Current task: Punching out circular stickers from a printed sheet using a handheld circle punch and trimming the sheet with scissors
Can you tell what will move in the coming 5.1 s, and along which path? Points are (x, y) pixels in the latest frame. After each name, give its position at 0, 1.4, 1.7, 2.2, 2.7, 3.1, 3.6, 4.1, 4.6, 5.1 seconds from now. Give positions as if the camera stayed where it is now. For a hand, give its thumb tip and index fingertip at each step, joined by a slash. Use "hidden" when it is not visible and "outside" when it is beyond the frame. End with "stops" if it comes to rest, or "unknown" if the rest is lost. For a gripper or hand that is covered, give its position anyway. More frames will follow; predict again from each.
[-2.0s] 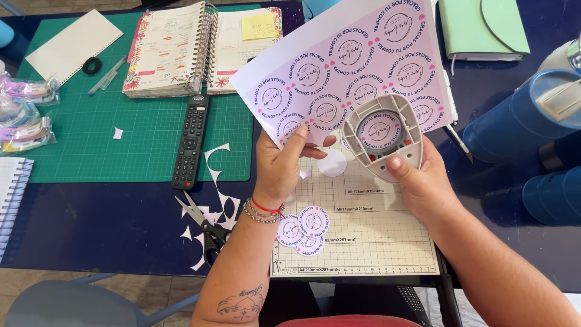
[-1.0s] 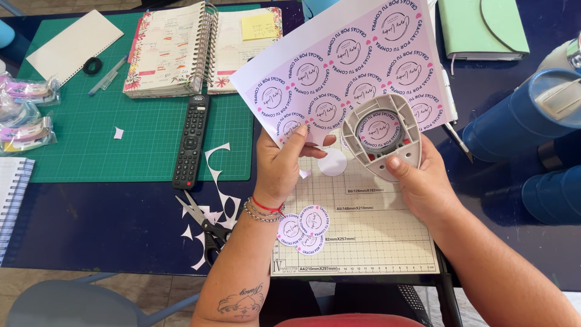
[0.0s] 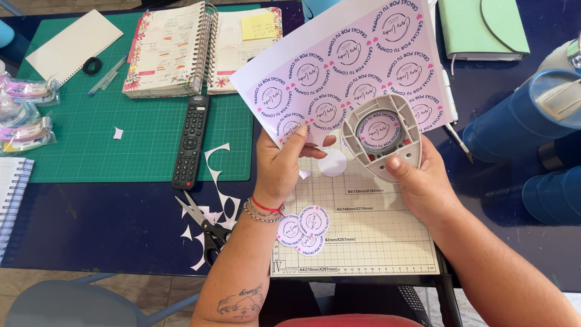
printed lilac sticker sheet: (347, 73) (324, 96) (326, 99) (320, 97) stops
pink and grey circle punch: (382, 136) (375, 148) (373, 152) (369, 153) stops
left hand: (302, 128)/(306, 113) (329, 155)/(337, 128) (323, 138)/(343, 124) (321, 130)/(341, 121) (322, 131)/(342, 119) (322, 131)/(343, 121) (322, 131)/(345, 123) (321, 130)/(344, 123) (319, 129)/(343, 123) (320, 129)/(340, 119)
right hand: (380, 154)/(391, 131) (387, 159)/(383, 139) (379, 162)/(376, 141) (376, 166)/(377, 143) (372, 164)/(374, 143) (375, 166)/(376, 146) (374, 166)/(374, 146) (371, 167)/(373, 146) stops

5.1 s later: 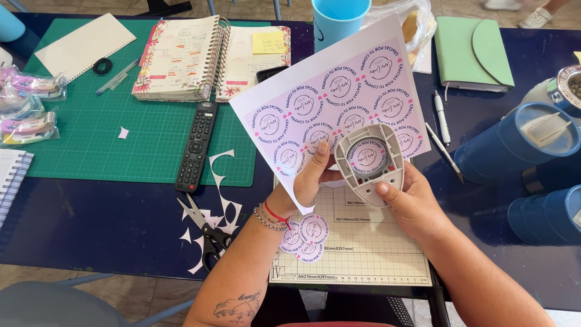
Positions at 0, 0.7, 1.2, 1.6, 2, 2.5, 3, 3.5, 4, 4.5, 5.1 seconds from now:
left hand: (331, 140)/(348, 133) (328, 142)/(347, 136) (326, 140)/(347, 139) (326, 135)/(345, 134) (324, 135)/(343, 131) (330, 139)/(346, 134) (328, 138)/(345, 135) (329, 141)/(345, 138) (328, 139)/(346, 136) (327, 139)/(347, 138) (320, 134)/(337, 131)

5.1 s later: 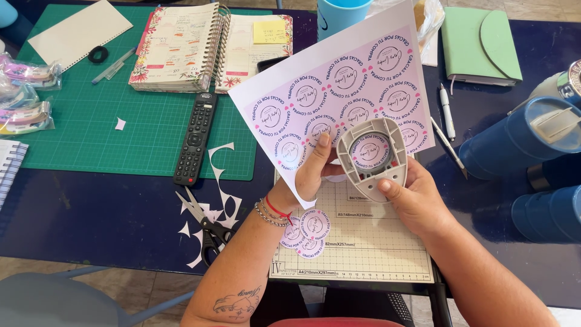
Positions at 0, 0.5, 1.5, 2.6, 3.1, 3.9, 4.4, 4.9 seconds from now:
printed lilac sticker sheet: (333, 99) (333, 99) (339, 97) (315, 154) (326, 132) (308, 88) (308, 88) (306, 94)
pink and grey circle punch: (372, 158) (372, 158) (370, 156) (364, 167) (372, 170) (370, 161) (381, 155) (362, 167)
round lilac sticker: hidden hidden (365, 150) hidden hidden (331, 220) stops
left hand: (324, 127)/(341, 124) (332, 131)/(349, 126) (386, 190)/(353, 152) (301, 147)/(318, 118) (321, 151)/(331, 133) (308, 123)/(323, 135) (308, 125)/(331, 136) (297, 121)/(316, 119)
right hand: (375, 178)/(377, 157) (375, 178)/(378, 158) (371, 182)/(382, 165) (374, 188)/(400, 156) (366, 192)/(393, 153) (371, 177)/(375, 157) (382, 170)/(389, 151) (366, 190)/(376, 151)

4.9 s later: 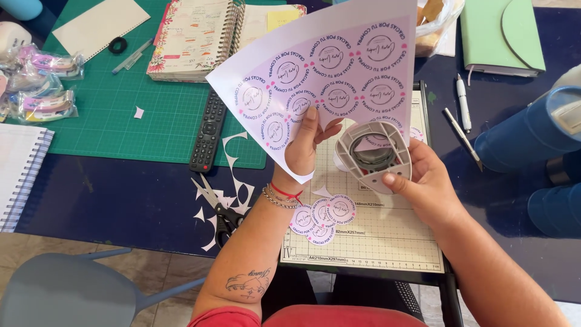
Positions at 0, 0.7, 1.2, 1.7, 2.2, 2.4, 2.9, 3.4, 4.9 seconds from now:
printed lilac sticker sheet: (320, 82) (308, 76) (287, 68) (291, 66) (319, 75) (328, 82) stops
pink and grey circle punch: (374, 156) (358, 170) (385, 150) (388, 146) (395, 143) (402, 138) stops
left hand: (311, 108)/(330, 106) (303, 111)/(325, 112) (290, 104)/(304, 114) (293, 104)/(306, 120) (316, 110)/(328, 133) (326, 115)/(336, 136) (331, 118)/(339, 140) (331, 120)/(347, 135) (330, 120)/(345, 133)
right hand: (378, 178)/(389, 140) (375, 190)/(385, 142) (395, 167)/(398, 136) (399, 162)/(402, 136) (407, 159)/(408, 135) (411, 151)/(413, 129) stops

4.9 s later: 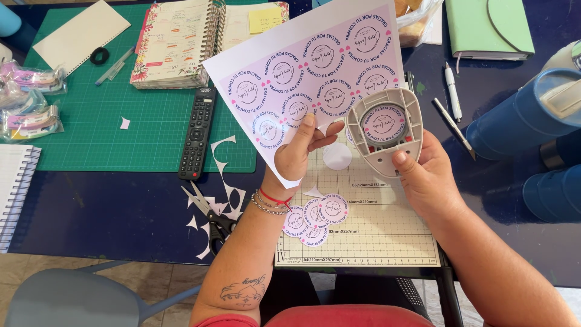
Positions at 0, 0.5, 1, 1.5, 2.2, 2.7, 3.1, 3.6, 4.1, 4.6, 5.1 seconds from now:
printed lilac sticker sheet: (310, 82) (309, 82) (308, 82) (308, 82) (303, 107) (304, 89) (296, 84) (294, 119) (268, 113) (302, 83) (233, 77)
pink and grey circle punch: (385, 131) (386, 130) (385, 131) (385, 130) (375, 138) (369, 136) (369, 134) (372, 143) (368, 144) (375, 139) (401, 153)
round lilac sticker: hidden hidden hidden hidden hidden (367, 131) (368, 131) (350, 159) (331, 189) stops
left hand: (312, 120)/(328, 132) (312, 119)/(327, 135) (311, 119)/(326, 133) (310, 119)/(327, 127) (371, 178)/(358, 137) (379, 174)/(355, 137) (369, 176)/(350, 138) (307, 135)/(340, 111) (312, 140)/(329, 115) (318, 123)/(342, 124) (260, 105)/(286, 105)
right hand: (391, 147)/(395, 125) (393, 147)/(396, 125) (392, 146)/(396, 127) (392, 147)/(396, 126) (384, 157)/(388, 133) (374, 158)/(381, 140) (372, 157)/(381, 137) (372, 167)/(405, 130) (374, 171)/(405, 129) (385, 162)/(387, 140) (430, 147)/(428, 140)

